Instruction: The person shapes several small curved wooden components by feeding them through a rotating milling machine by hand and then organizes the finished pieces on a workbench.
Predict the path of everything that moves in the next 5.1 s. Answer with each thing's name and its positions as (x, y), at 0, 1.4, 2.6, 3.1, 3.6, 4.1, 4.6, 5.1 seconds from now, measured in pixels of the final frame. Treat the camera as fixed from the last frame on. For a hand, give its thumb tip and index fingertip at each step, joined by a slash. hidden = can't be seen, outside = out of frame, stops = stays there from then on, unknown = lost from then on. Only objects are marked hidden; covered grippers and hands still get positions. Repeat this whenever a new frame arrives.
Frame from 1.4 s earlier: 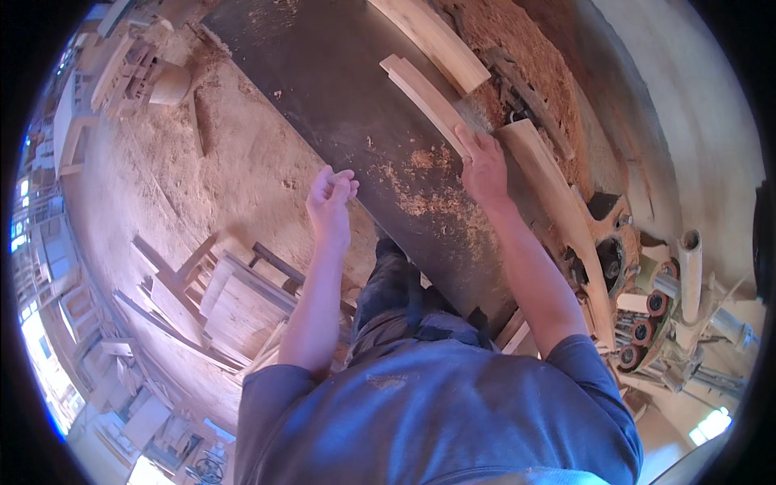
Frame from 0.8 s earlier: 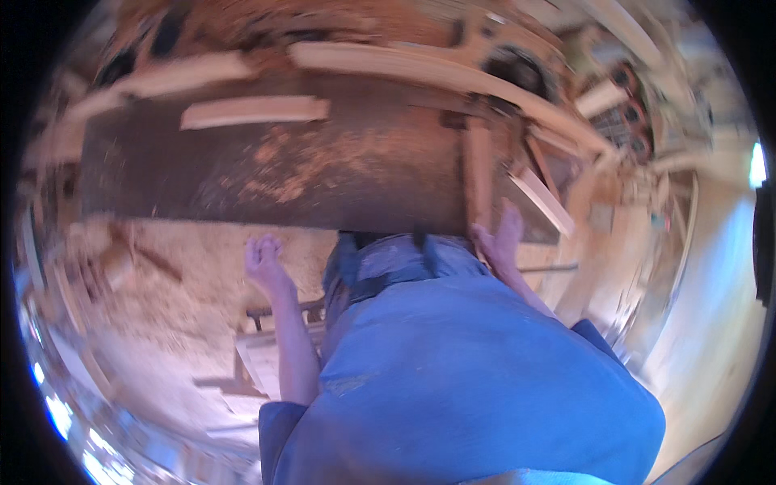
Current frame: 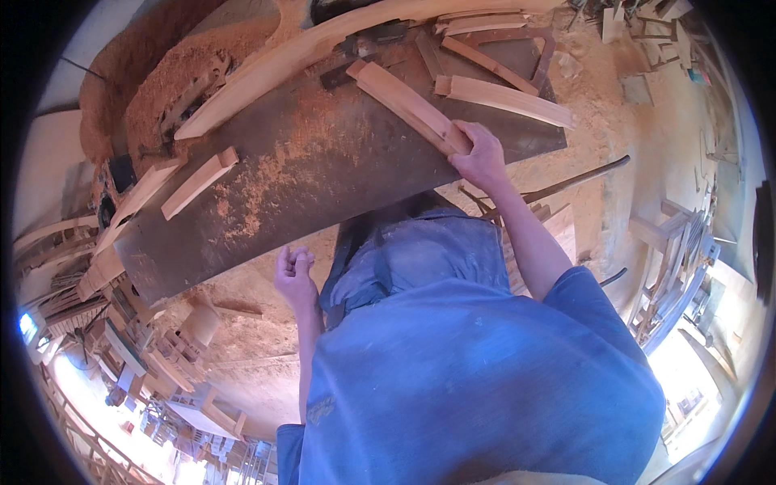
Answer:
curved wooden rail with tenons: (200, 182) (173, 194) (168, 197) (158, 199) (151, 206) (143, 214) (139, 222) (135, 226)
left hand: (300, 254)/(288, 244) (175, 198)/(175, 201) (170, 200)/(163, 212) (156, 203)/(150, 216) (145, 218)/(141, 225) (139, 225)/(136, 231) (132, 233)/(130, 236) (129, 238)/(126, 240)
right hand: (457, 154)/(457, 121) (201, 176)/(180, 179) (201, 183)/(184, 193) (183, 188)/(169, 199) (172, 202)/(163, 207) (158, 211)/(151, 215) (145, 225)/(141, 225) (135, 234)/(132, 234)

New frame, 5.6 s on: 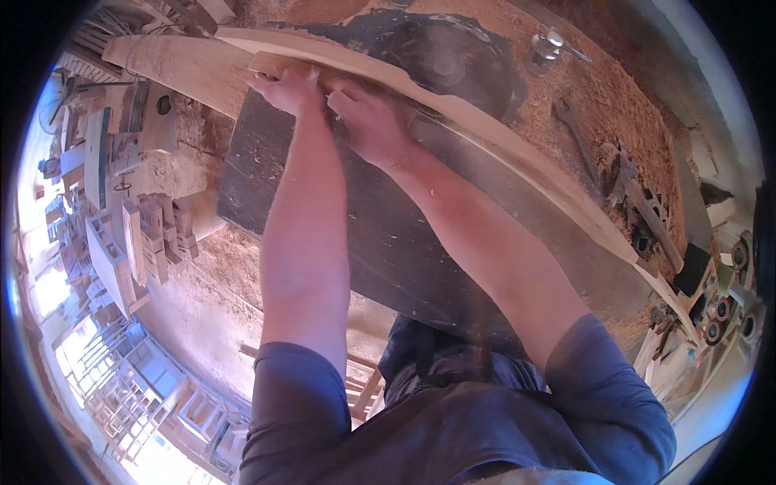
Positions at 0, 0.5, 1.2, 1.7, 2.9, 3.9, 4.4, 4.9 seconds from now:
curved wooden rail with tenons: (325, 82) (323, 172) (627, 357) (609, 356) (613, 367) stops
curved wooden rail with tenons: hidden (642, 359) (642, 359) (641, 345) (645, 355) (594, 351) (542, 316) (510, 283)
left hand: (287, 69)/(254, 74) (295, 131)/(265, 128) (608, 326)/(614, 292) (594, 338)/(597, 306) (647, 370)/(653, 349) (579, 352)/(611, 327) (543, 326)/(543, 292) (538, 344)/(518, 310)
right hand: (334, 118)/(329, 107) (322, 209)/(319, 180) (585, 370)/(596, 362) (627, 369)/(637, 366) (626, 387)/(630, 365) (594, 385)/(613, 368) (586, 363)/(596, 341) (550, 335)/(555, 304)

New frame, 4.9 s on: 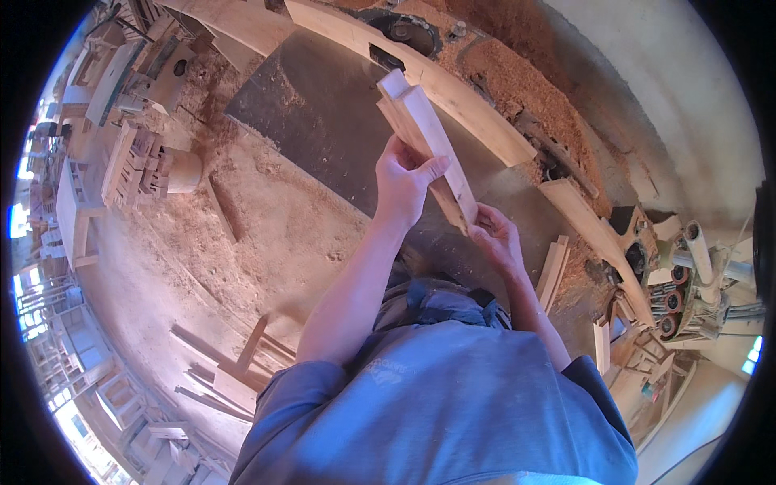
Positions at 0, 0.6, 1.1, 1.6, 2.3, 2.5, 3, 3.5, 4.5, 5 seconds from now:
curved wooden rail with tenons: (428, 148) (484, 188) (474, 174) (448, 132) (446, 113) (440, 107) (423, 96) (409, 84) (353, 62) (321, 57)
left hand: (448, 159)/(428, 133) (481, 212)/(479, 171) (478, 198)/(503, 178) (457, 151)/(438, 131) (433, 106)/(405, 99) (419, 102)/(391, 91) (400, 94)/(374, 81) (378, 74)/(355, 70) (321, 53)/(317, 44) (309, 44)/(289, 41)
right hand: (473, 229)/(475, 206) (575, 193)/(551, 179) (519, 208)/(520, 177) (500, 178)/(495, 156) (479, 155)/(463, 137) (472, 148)/(460, 135) (452, 132)/(442, 119) (424, 114)/(422, 103) (362, 71)/(360, 62) (316, 58)/(317, 54)

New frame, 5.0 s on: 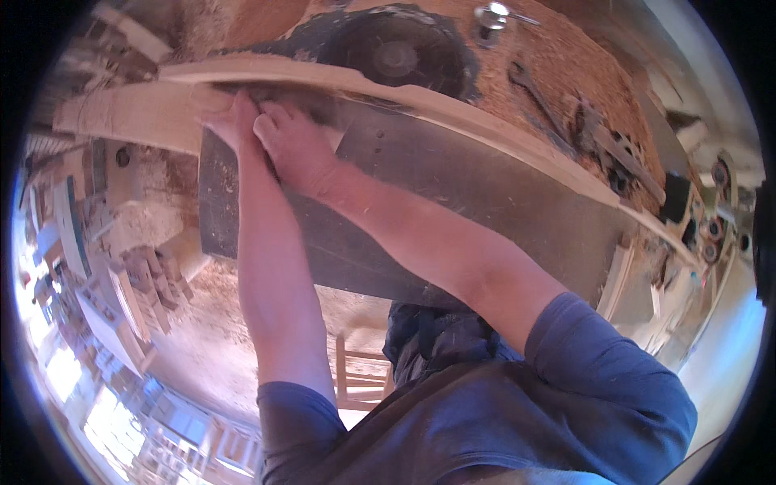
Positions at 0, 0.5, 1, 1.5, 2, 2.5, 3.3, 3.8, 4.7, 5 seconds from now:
curved wooden rail with tenons: (267, 115) (348, 230) (567, 263) (594, 274) (628, 274) stops
curved wooden rail with tenons: (659, 291) (659, 291) (659, 291) (656, 296) (665, 316) (655, 304) (529, 233) (518, 209) (520, 168) (480, 155)
left hand: (239, 99)/(211, 108) (347, 203)/(299, 192) (567, 262)/(561, 229) (606, 283)/(605, 257) (647, 323)/(653, 296) (660, 317)/(660, 284) (513, 237)/(504, 220) (511, 197)/(496, 198) (492, 159)/(459, 154) (444, 141)/(404, 143)
right hand: (266, 144)/(264, 137) (388, 270)/(385, 246) (569, 313)/(584, 297) (653, 291)/(662, 284) (659, 319)/(669, 321) (651, 311)/(664, 309) (578, 265)/(581, 232) (570, 243)/(580, 217) (555, 208)/(552, 207) (522, 195)/(522, 195)

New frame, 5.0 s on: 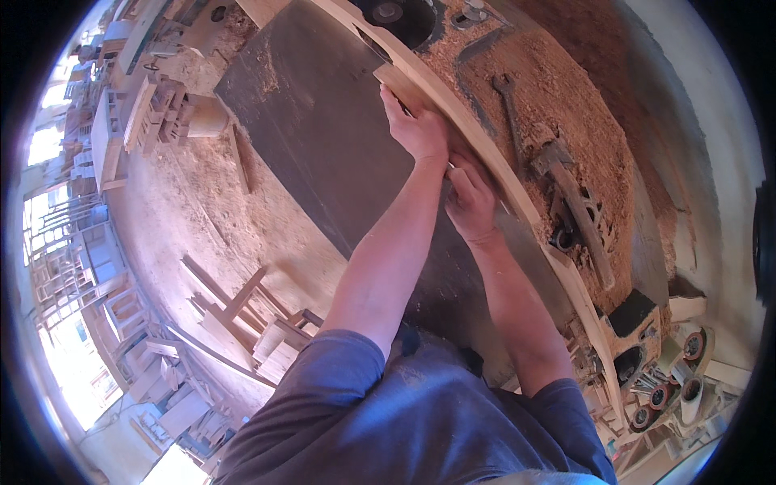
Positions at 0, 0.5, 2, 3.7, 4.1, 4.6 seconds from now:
curved wooden rail with tenons: (430, 124) (403, 87) (308, 45) (517, 350) (515, 365) (515, 365)
left hand: (412, 102)/(381, 86) (381, 74)/(357, 64) (307, 15)/(288, 2) (551, 348)/(544, 329) (520, 353)/(527, 326) (412, 449)/(423, 454)
right hand: (454, 186)/(450, 178) (424, 141)/(422, 136) (284, 51)/(295, 38) (339, 433)/(344, 441) (311, 426)/(300, 428) (318, 423)/(309, 422)

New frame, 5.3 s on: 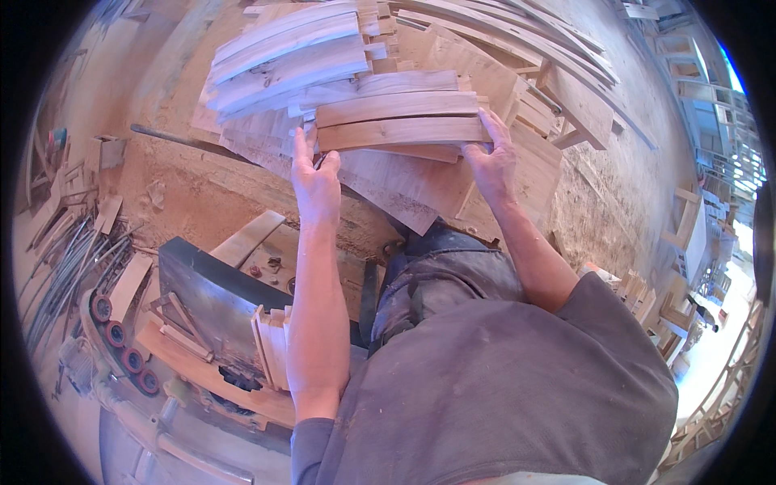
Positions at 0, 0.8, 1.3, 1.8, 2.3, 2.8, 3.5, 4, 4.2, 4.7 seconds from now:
bundle of curved wooden rails: (400, 121) (391, 124) (392, 118) (376, 119) (383, 116) (386, 124) (383, 211) (414, 214) (394, 201) (380, 177)
left hand: (336, 154)/(299, 131) (312, 153)/(286, 137) (343, 169)/(312, 134) (325, 171)/(300, 139) (290, 134)/(272, 116) (331, 152)/(289, 108) (330, 245)/(302, 198) (367, 233)/(353, 186) (346, 218)/(325, 170) (330, 202)/(307, 151)
right hand: (466, 142)/(480, 110) (466, 129)/(476, 87) (462, 118)/(476, 85) (459, 105)/(473, 84) (455, 138)/(476, 92) (444, 151)/(476, 98) (444, 249)/(468, 195) (464, 248)/(493, 203) (444, 235)/(473, 188) (432, 207)/(462, 154)

